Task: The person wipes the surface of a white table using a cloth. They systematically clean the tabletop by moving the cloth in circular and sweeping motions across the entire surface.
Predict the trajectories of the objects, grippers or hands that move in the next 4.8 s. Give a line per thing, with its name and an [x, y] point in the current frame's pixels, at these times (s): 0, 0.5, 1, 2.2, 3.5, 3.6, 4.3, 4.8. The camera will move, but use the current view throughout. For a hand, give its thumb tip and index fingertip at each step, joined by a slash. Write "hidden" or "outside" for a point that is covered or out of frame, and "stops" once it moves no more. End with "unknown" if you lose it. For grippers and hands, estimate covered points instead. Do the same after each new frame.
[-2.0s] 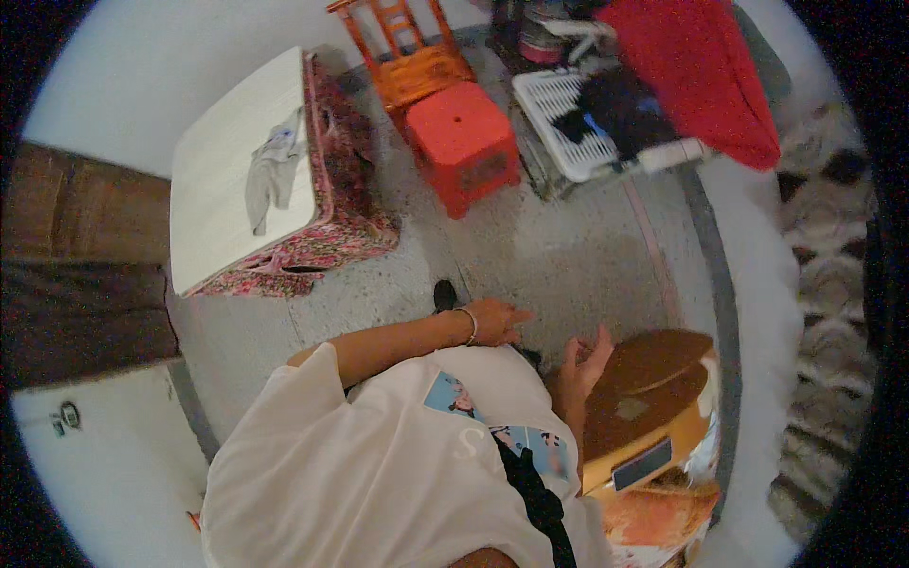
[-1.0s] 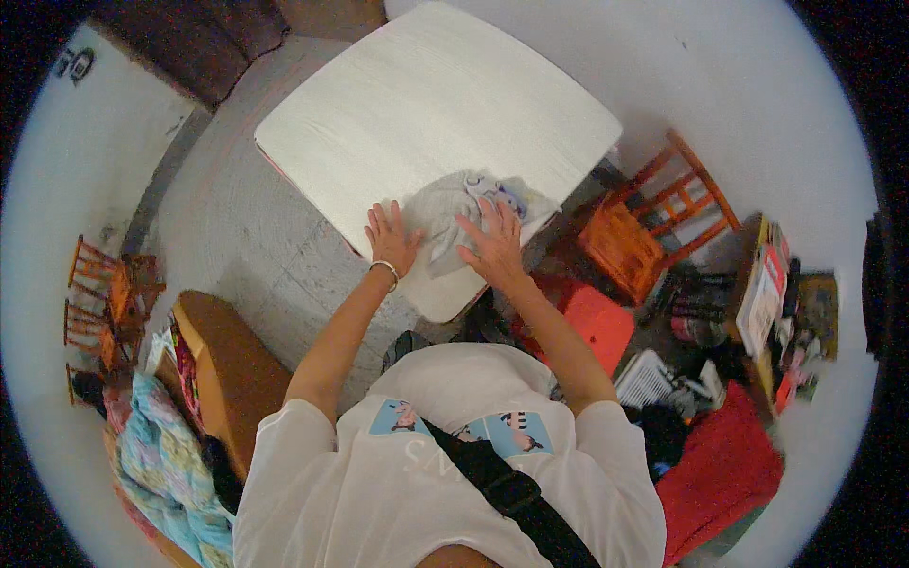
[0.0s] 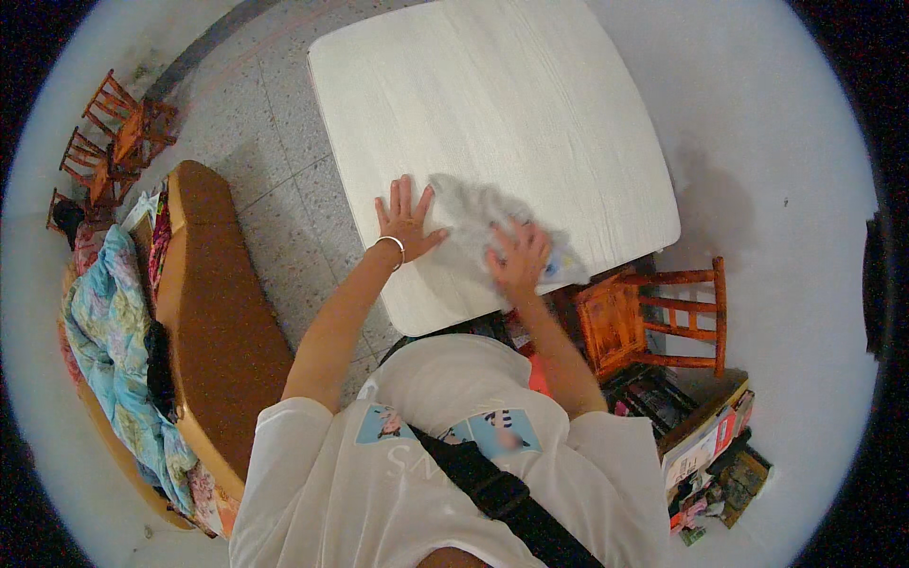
gray cloth with blue cartoon print: [500, 239] [540, 211] [526, 221] [526, 112] [501, 236] [508, 238] [524, 218] [594, 127]
left hand: [442, 235]/[426, 189] [445, 235]/[431, 183] [442, 236]/[426, 184] [387, 233]/[371, 179] unknown
right hand: [493, 250]/[497, 227] [545, 214]/[557, 195] [528, 237]/[533, 217] [537, 123]/[523, 103] [503, 204]/[490, 184] [508, 205]/[495, 185] [525, 192]/[519, 171] [604, 118]/[613, 104]

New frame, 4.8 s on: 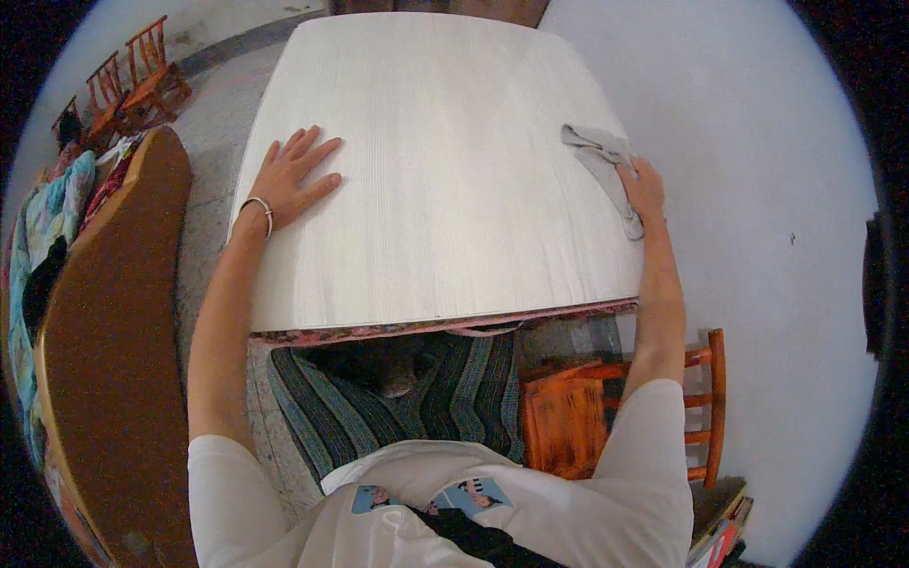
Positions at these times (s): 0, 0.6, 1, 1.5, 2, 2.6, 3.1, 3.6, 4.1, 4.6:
gray cloth with blue cartoon print: [611, 170] [574, 241] [517, 147] [535, 225] [497, 181] [470, 216] [490, 195] [615, 201] [534, 245] [642, 221]
left hand: [335, 180]/[333, 142] [334, 180]/[330, 144] [339, 176]/[337, 141] [340, 176]/[339, 141] [341, 176]/[341, 140] [341, 173]/[340, 138] [395, 241]/[411, 209] [285, 261]/[279, 221] [265, 255]/[238, 218] [253, 254]/[225, 218]
right hand: [619, 170]/[628, 160] [573, 232]/[574, 204] [497, 148]/[509, 122] [540, 221]/[529, 197] [464, 174]/[489, 146] [471, 228]/[462, 197] [465, 196]/[475, 165] [570, 196]/[588, 167] [515, 261]/[527, 221] [607, 215]/[625, 190]

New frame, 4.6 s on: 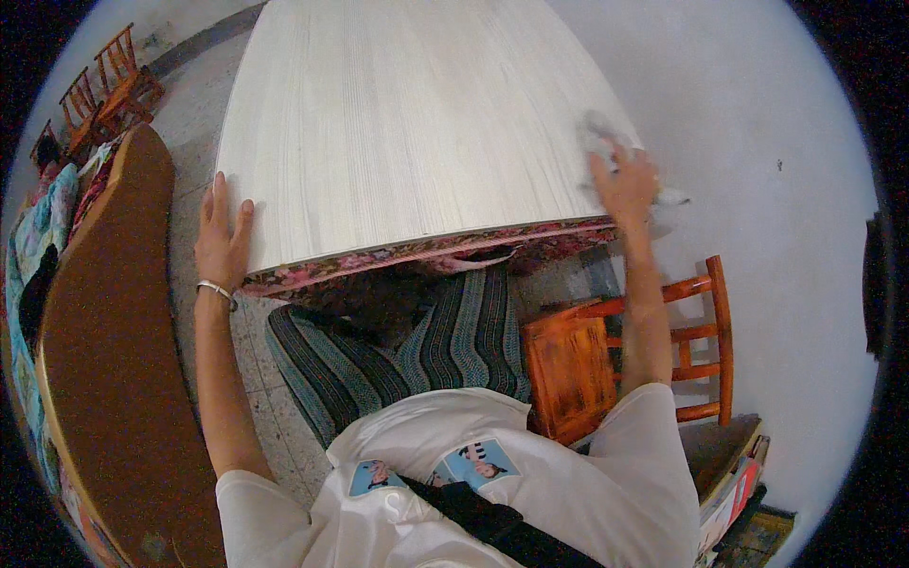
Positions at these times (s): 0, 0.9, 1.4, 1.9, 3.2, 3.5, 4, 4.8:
gray cloth with blue cartoon print: [621, 165] [619, 160] [399, 197] [603, 152] [294, 180] [278, 213] [274, 108] [297, 81]
left hand: [243, 206]/[217, 176] [245, 209]/[224, 182] [241, 210]/[221, 183] [250, 207]/[225, 183] [225, 207]/[212, 188] [226, 240]/[231, 218] [251, 228]/[244, 205] [233, 262]/[227, 236]
right hand: [586, 159]/[603, 137] [587, 158]/[607, 137] [380, 218]/[375, 173] [577, 153]/[596, 128] [280, 219]/[264, 185] [284, 255]/[254, 229] [255, 140]/[248, 118] [266, 112]/[268, 83]

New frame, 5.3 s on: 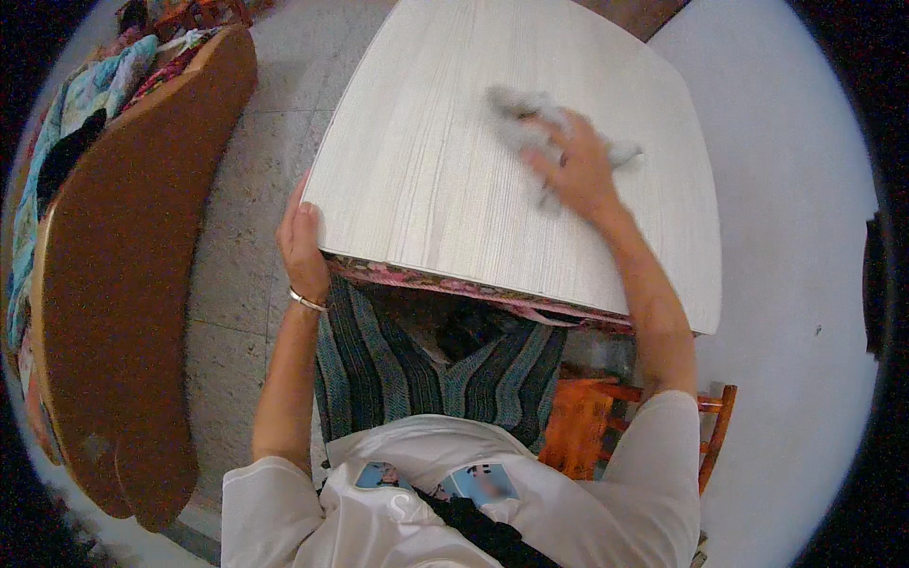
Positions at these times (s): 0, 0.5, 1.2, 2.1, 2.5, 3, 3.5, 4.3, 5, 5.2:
gray cloth with blue cartoon print: [551, 139] [500, 223] [561, 189] [586, 252] [685, 185] [666, 249] [656, 280] [526, 251] [569, 223] [504, 207]
left hand: [306, 206]/[310, 176] [394, 190]/[385, 133] [451, 221]/[444, 173] unknown
right hand: [527, 160]/[534, 125] [492, 250]/[483, 209] [540, 217]/[544, 180] [565, 278]/[568, 234] [659, 172]/[675, 163] [650, 249]/[666, 228] [644, 282]/[665, 259] [484, 281]/[501, 236] [526, 240]/[541, 203] [468, 236]/[477, 192]

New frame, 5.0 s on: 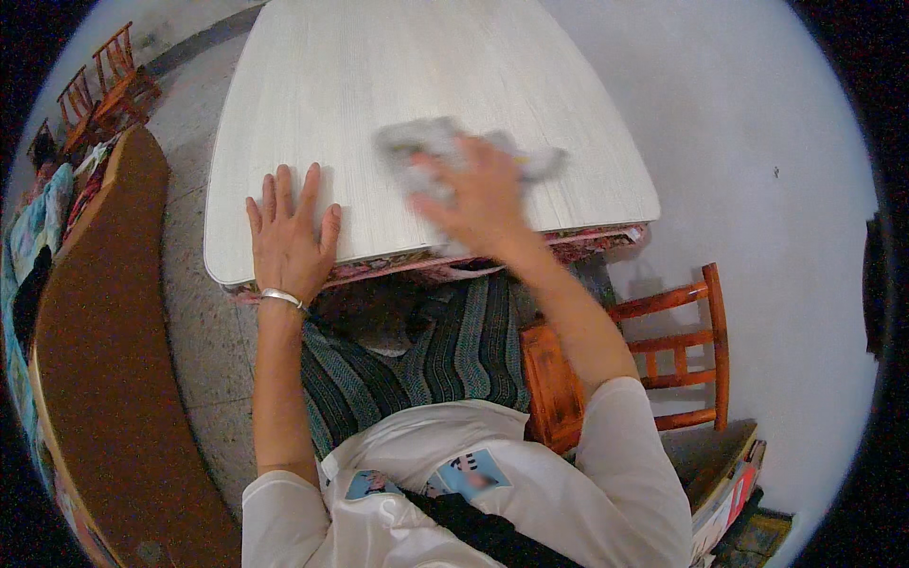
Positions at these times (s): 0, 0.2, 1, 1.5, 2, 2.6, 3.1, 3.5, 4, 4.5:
gray cloth with blue cartoon print: [454, 168] [381, 180] [394, 180] [580, 98] [340, 169] [444, 90] [414, 144] [411, 136] [385, 139] [392, 118]
left hand: [328, 208]/[310, 170] [319, 211]/[306, 172] [318, 215]/[307, 173] [330, 216]/[324, 165] [340, 209]/[291, 154] [358, 209]/[311, 151] [401, 169]/[368, 89] [458, 148]/[449, 107] [402, 162]/[417, 129] [435, 142]/[436, 109]
right hand: [418, 202]/[420, 161] [357, 221]/[350, 178] [385, 214]/[372, 169] [539, 86]/[560, 75] [325, 221]/[310, 179] [401, 111]/[416, 76] [429, 113]/[426, 89] [583, 97]/[601, 93] [568, 99]/[587, 92] [572, 100]/[590, 92]

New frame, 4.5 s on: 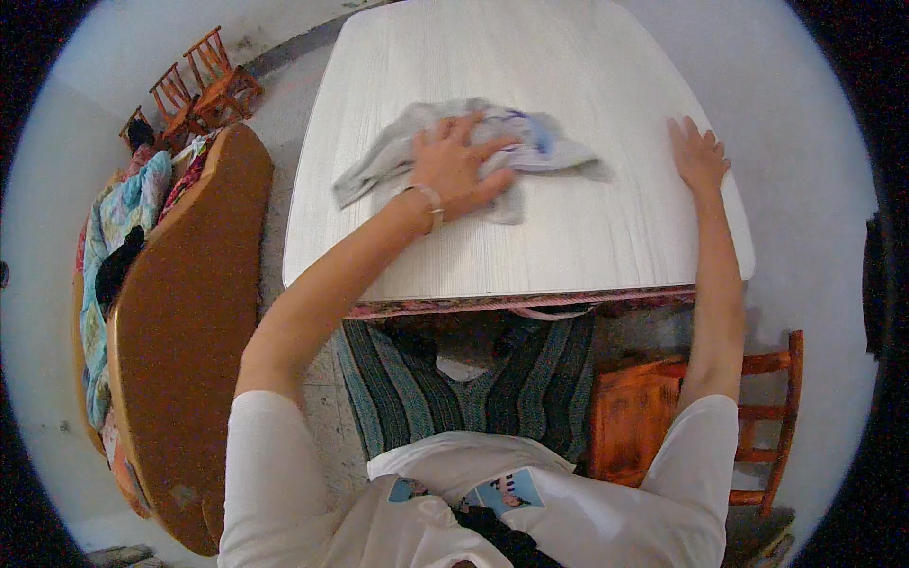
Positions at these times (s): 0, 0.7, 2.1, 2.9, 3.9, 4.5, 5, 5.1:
gray cloth with blue cartoon print: [466, 153] [430, 199] [358, 199] [358, 128] [475, 226] [469, 68] [504, 122] [522, 177]
left hand: [512, 182]/[515, 143] [447, 211]/[445, 181] [350, 199]/[337, 178] [352, 127]/[340, 111] [509, 248]/[539, 204] [501, 67]/[494, 41] [533, 135]/[536, 99] [546, 189]/[561, 147]

